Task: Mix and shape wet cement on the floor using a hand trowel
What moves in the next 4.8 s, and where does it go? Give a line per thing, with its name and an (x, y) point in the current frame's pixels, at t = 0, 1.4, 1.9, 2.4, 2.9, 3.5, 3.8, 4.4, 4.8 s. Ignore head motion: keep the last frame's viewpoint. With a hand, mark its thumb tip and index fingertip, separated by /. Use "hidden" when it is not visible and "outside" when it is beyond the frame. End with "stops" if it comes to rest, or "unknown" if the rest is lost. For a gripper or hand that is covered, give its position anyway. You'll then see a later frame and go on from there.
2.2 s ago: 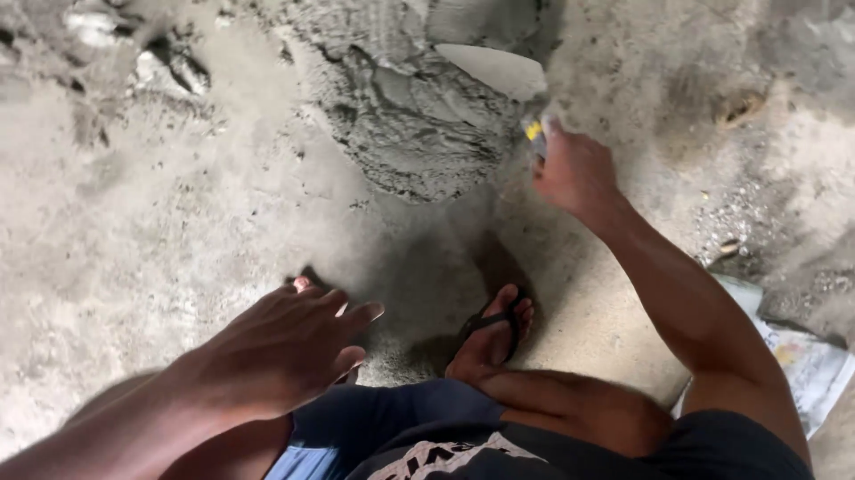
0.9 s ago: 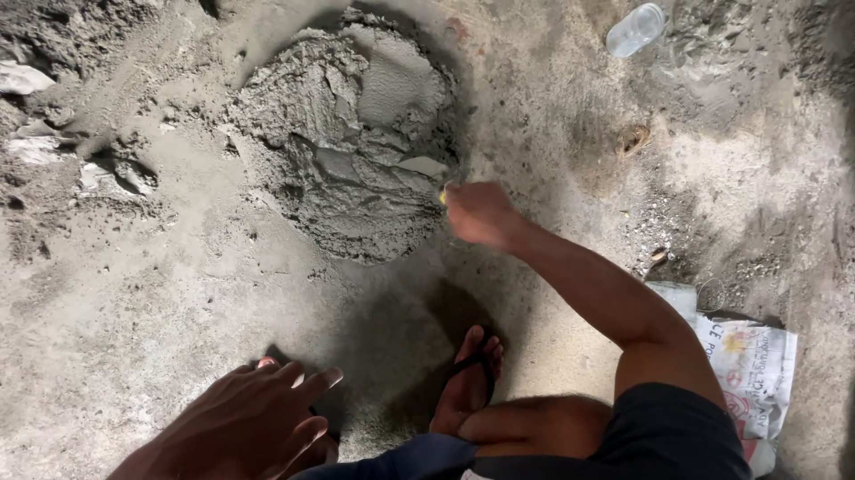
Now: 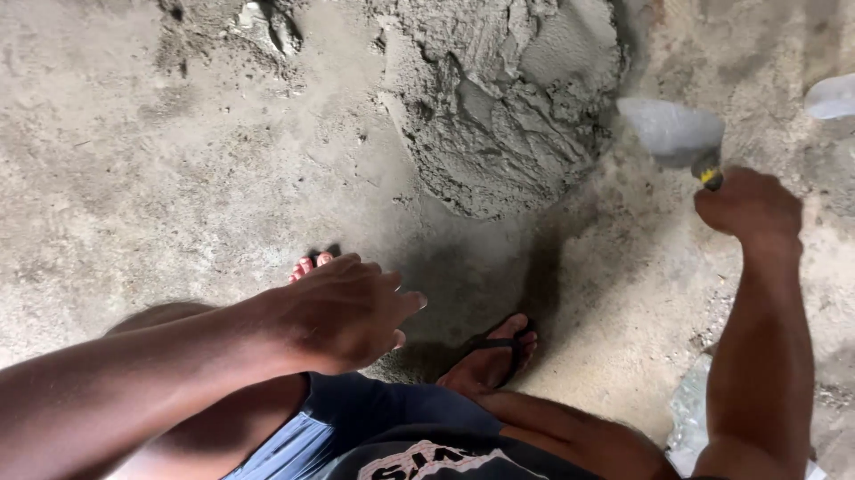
hand trowel with yellow and gray handle: (685, 139) (600, 212) (597, 130) (639, 88) (665, 143) (585, 128) (673, 137) (589, 198) (565, 161)
mound of wet gray cement: (502, 83) (502, 83) (483, 92) (500, 110) (500, 110) (506, 108) (500, 115) (500, 115) (518, 101)
left hand: (406, 345)/(417, 305) (404, 363)/(411, 329) (415, 366)/(404, 344) (416, 355)/(408, 334) (417, 351)/(411, 327) (420, 360)/(419, 331) (414, 355)/(403, 340) (433, 377)/(436, 336) (438, 363)/(416, 344)
right hand: (708, 201)/(719, 199) (625, 229)/(626, 241) (600, 203)/(610, 198) (627, 165)/(660, 142) (656, 206)/(668, 208) (602, 199)/(616, 190) (659, 214)/(665, 205) (587, 208)/(595, 221) (573, 208)/(592, 199)

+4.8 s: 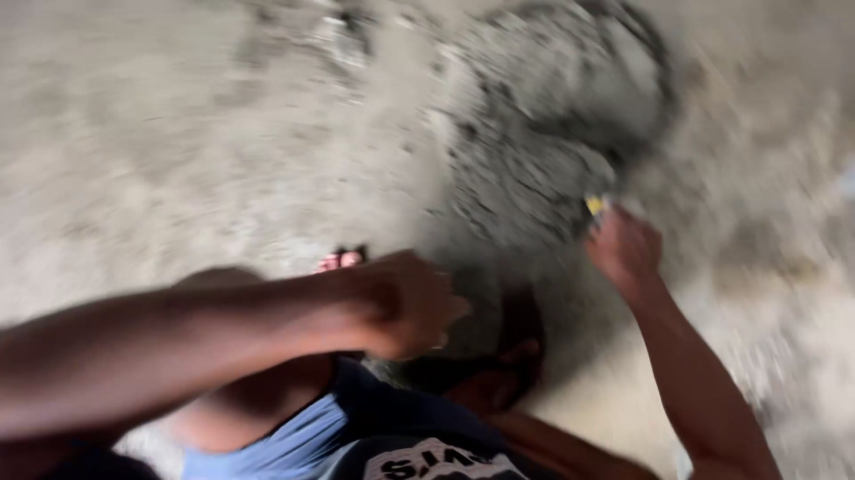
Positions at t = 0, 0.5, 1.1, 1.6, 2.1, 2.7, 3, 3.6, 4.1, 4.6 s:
hand trowel with yellow and gray handle: (585, 185) (614, 241) (601, 208) (582, 107) (512, 259) (514, 230) (602, 139) (538, 185) (477, 220) (569, 122)
mound of wet gray cement: (550, 117) (543, 130) (552, 126) (547, 124) (521, 143) (527, 142) (526, 146) (521, 143) (529, 138) (527, 131)
left hand: (449, 338)/(429, 321) (431, 320)/(442, 298) (431, 346)/(452, 310) (443, 339)/(447, 316) (432, 319)/(431, 309) (431, 334)/(438, 314) (427, 336)/(434, 315) (429, 329)/(435, 310) (428, 344)/(428, 326) (423, 341)/(426, 321)
right hand: (588, 230)/(606, 224) (601, 280)/(598, 288) (591, 229)/(602, 226) (582, 168)/(598, 162) (543, 287)/(558, 301) (531, 259)/(548, 271) (593, 185)/(608, 186) (537, 232)/(539, 222) (481, 248)/(480, 236) (569, 177)/(573, 178)

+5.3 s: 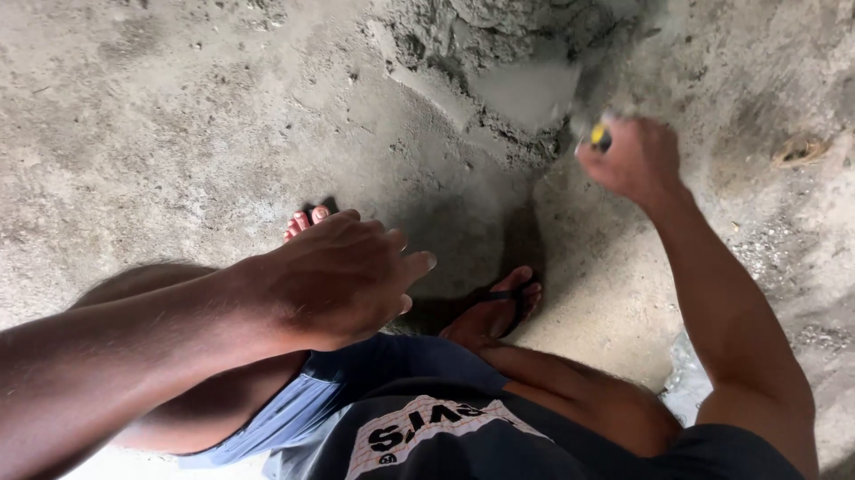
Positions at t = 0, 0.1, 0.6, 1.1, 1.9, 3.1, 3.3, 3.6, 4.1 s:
hand trowel with yellow and gray handle: (548, 99) (533, 170) (544, 173) (612, 47) (501, 174) (604, 16) (615, 38) (574, 196) (590, 103)
mound of wet gray cement: (497, 45) (497, 45) (503, 64) (511, 43) (507, 56) (505, 30) (506, 40) (506, 40) (528, 39)
left hand: (410, 303)/(420, 271) (410, 300)/(419, 270) (414, 307)/(421, 279) (423, 311)/(438, 272) (412, 306)/(426, 270) (421, 310)/(430, 279) (411, 296)/(426, 257) (420, 301)/(435, 261) (429, 313)/(447, 267)
right hand: (588, 141)/(608, 152) (575, 190)/(601, 198) (576, 180)/(596, 181) (636, 103)/(672, 100) (535, 206)/(548, 214) (597, 62)/(625, 25) (640, 101)/(661, 107) (623, 207)/(634, 207) (630, 129)/(654, 139)

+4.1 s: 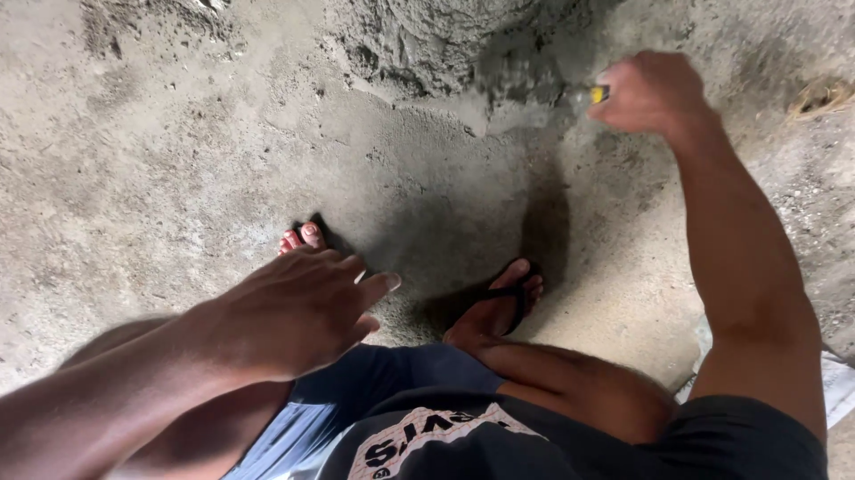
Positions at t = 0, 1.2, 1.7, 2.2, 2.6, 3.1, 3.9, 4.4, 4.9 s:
hand trowel with yellow and gray handle: (550, 88) (490, 146) (519, 23) outside (552, 142) (538, 90) (494, 167) (513, 134) (522, 99)
mound of wet gray cement: (457, 37) (454, 44) (432, 30) (442, 33) (442, 33) (454, 30) stops
right hand: (596, 109)/(623, 116) (523, 164)/(536, 165) (564, 76)/(589, 82) outside (601, 151)/(621, 154) (600, 102)/(617, 97) (554, 162)/(554, 158) (569, 134)/(575, 133) (579, 104)/(590, 100)

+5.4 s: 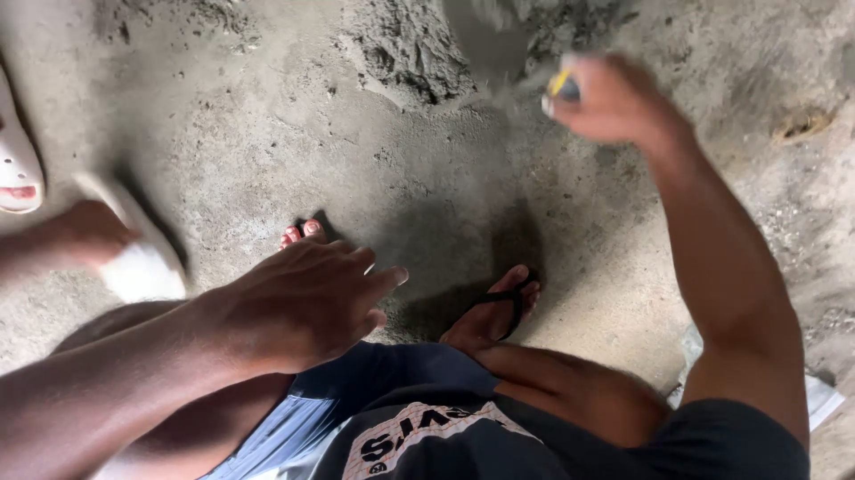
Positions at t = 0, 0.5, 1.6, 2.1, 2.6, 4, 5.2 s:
hand trowel with yellow and gray handle: (510, 51) (460, 139) (371, 170) (388, 115) outside (354, 39) outside
mound of wet gray cement: (461, 37) (468, 40) (459, 22) (435, 9) (373, 4) outside outside
left hand: (387, 318)/(401, 275) (388, 328)/(396, 297) (365, 323)/(364, 313) (346, 352)/(355, 316) (306, 351)/(333, 328) (369, 82)/(372, 92) (294, 42)/(292, 28)
right hand: (549, 103)/(568, 103) (487, 155)/(492, 148) (405, 205)/(405, 198) (391, 140)/(406, 106) (420, 13)/(408, 14) (457, 277)/(456, 263) (479, 270)/(473, 255)

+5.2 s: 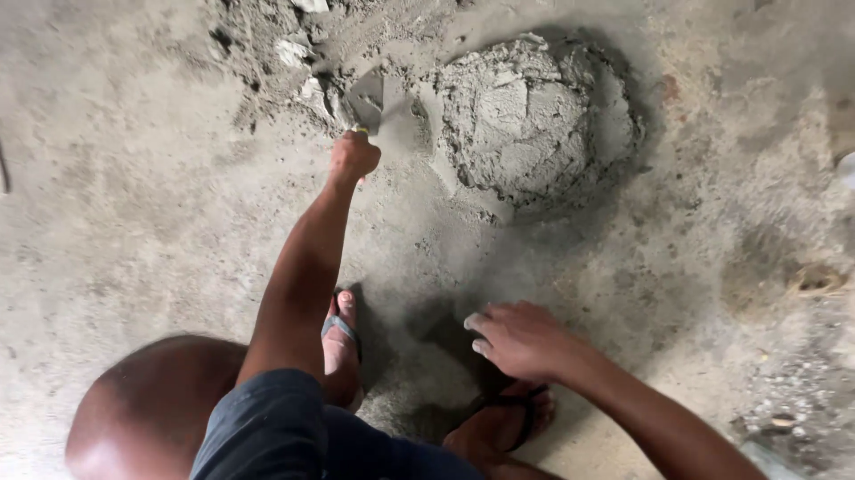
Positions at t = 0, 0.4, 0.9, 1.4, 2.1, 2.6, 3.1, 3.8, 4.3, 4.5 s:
hand trowel with yellow and gray handle: (363, 107) (398, 85) (489, 54) (352, 39) (370, 66) (456, 34) (442, 62) (372, 81) (279, 100) (300, 109)
mound of wet gray cement: (529, 123) (497, 116) (525, 113) (530, 124) (530, 124) (511, 117) (489, 118) (447, 111) stops
left hand: (363, 148)/(364, 139) (402, 127)/(407, 84) (464, 101)/(472, 82) (357, 91)/(364, 85) (369, 106)/(370, 93) (419, 84)/(438, 68) (406, 109)/(412, 92) (327, 139)/(339, 115) (276, 151)/(272, 136) (312, 152)/(302, 151)
right hand: (476, 343)/(474, 332) (449, 353)/(451, 335) (341, 281)/(346, 256) (324, 277)/(343, 259) (493, 306)/(471, 264) (513, 339)/(489, 289) (462, 323)/(447, 281) (511, 336)/(493, 288) (519, 326)/(505, 292) (508, 328)/(485, 278)

